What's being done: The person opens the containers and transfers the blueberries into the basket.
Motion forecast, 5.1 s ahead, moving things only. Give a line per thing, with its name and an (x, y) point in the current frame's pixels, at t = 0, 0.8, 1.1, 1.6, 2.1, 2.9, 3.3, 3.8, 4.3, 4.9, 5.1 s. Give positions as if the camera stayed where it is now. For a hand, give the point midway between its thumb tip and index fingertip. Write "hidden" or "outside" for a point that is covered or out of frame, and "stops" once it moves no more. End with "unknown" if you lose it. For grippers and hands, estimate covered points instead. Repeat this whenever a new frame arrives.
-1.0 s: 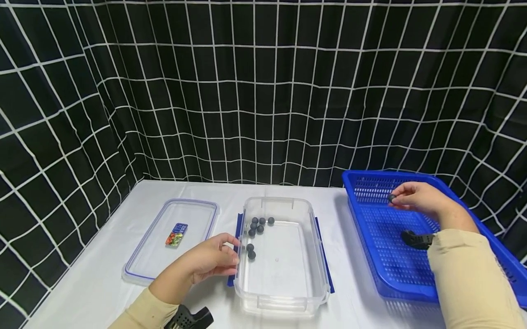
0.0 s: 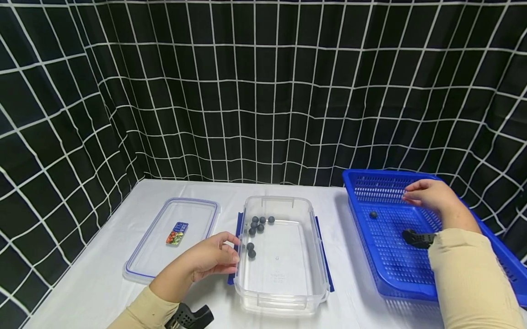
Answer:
dark blueberry: (250, 247) (250, 247) (250, 247) (250, 247) (250, 247) (250, 247) (250, 247) (250, 247) (250, 245) (249, 236) (249, 236)
right hand: (403, 188) (368, 169) (334, 168) (294, 185) (273, 199) (266, 220) (268, 233) (270, 240) (266, 237) (263, 230) (264, 229)

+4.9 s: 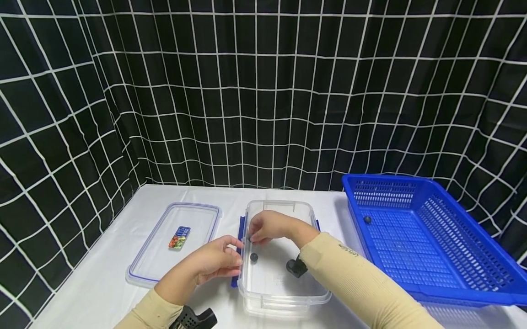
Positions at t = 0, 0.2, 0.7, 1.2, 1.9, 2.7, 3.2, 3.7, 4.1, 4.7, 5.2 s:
dark blueberry: (250, 239) (251, 239) (253, 236) (260, 223) (293, 199) (355, 190) (380, 196) (398, 204) (403, 209) stops
right hand: (264, 233) (265, 232) (268, 229) (275, 217) (303, 198) (357, 189) (380, 195) (397, 202) (402, 207) (403, 209) (406, 203)

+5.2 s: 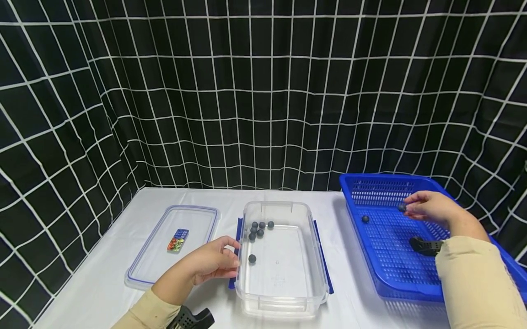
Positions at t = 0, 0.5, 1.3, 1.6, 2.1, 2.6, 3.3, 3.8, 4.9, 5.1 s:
dark blueberry: (402, 208) (362, 209) stops
right hand: (404, 202) (402, 198) (365, 179) (337, 183) (297, 196) (269, 206) (264, 224) (266, 232) (267, 244) (265, 243)

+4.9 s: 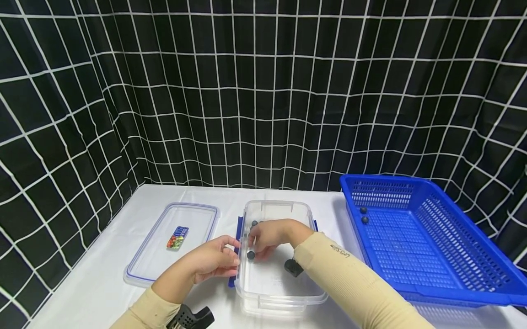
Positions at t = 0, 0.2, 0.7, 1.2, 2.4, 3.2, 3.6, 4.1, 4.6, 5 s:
dark blueberry: (250, 255) (249, 252) (249, 242) (249, 237) (269, 202) (343, 181) (373, 188) (402, 198) (407, 205) (408, 206)
right hand: (266, 243) (265, 242) (264, 235) (262, 230) (281, 200) (347, 180) (374, 186) (401, 195) (405, 202) (406, 203)

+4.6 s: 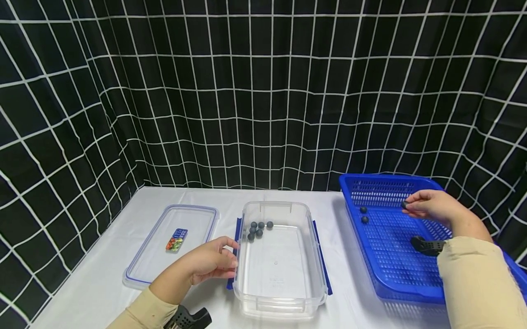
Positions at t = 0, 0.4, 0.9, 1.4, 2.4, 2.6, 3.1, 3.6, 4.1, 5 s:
dark blueberry: (404, 205) (406, 206) (369, 224) stops
right hand: (405, 201) (406, 202) (408, 200) (406, 198) (369, 179) (356, 177) (319, 179) (287, 186) (267, 197) (265, 222)

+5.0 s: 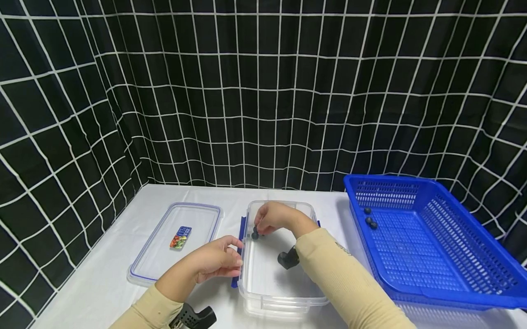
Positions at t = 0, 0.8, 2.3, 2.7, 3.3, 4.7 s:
dark blueberry: (254, 236) (254, 236) (253, 217) (270, 198) (326, 177) (395, 200)
right hand: (269, 222) (270, 229) (268, 213) (282, 197) (332, 178) (394, 198)

